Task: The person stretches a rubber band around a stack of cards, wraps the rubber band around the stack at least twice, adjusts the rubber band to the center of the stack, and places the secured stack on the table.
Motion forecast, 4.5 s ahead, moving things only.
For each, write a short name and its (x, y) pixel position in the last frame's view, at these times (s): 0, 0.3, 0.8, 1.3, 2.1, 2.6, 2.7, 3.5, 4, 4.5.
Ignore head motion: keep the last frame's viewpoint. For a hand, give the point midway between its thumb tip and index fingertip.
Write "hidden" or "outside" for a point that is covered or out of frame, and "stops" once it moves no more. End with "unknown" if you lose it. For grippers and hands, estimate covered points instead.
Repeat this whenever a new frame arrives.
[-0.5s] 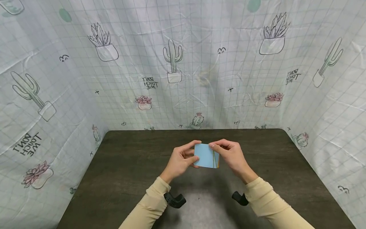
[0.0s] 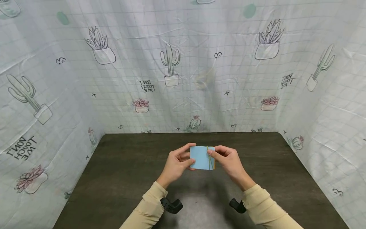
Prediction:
stack of light blue cards: (202, 158) (206, 159) (199, 149) (204, 148) (202, 149) (205, 154) (205, 155) (206, 155) (202, 150) (200, 147)
yellow rubber band: (209, 159) (212, 161) (206, 148) (208, 147) (204, 149) (208, 154) (208, 155) (207, 156) (202, 150) (200, 147)
left hand: (203, 151) (206, 153) (199, 145) (203, 144) (202, 144) (206, 148) (206, 148) (206, 149) (199, 145) (197, 145)
right hand: (214, 150) (212, 153) (214, 159) (211, 158) (209, 160) (217, 144) (216, 143) (214, 145) (218, 146) (214, 144)

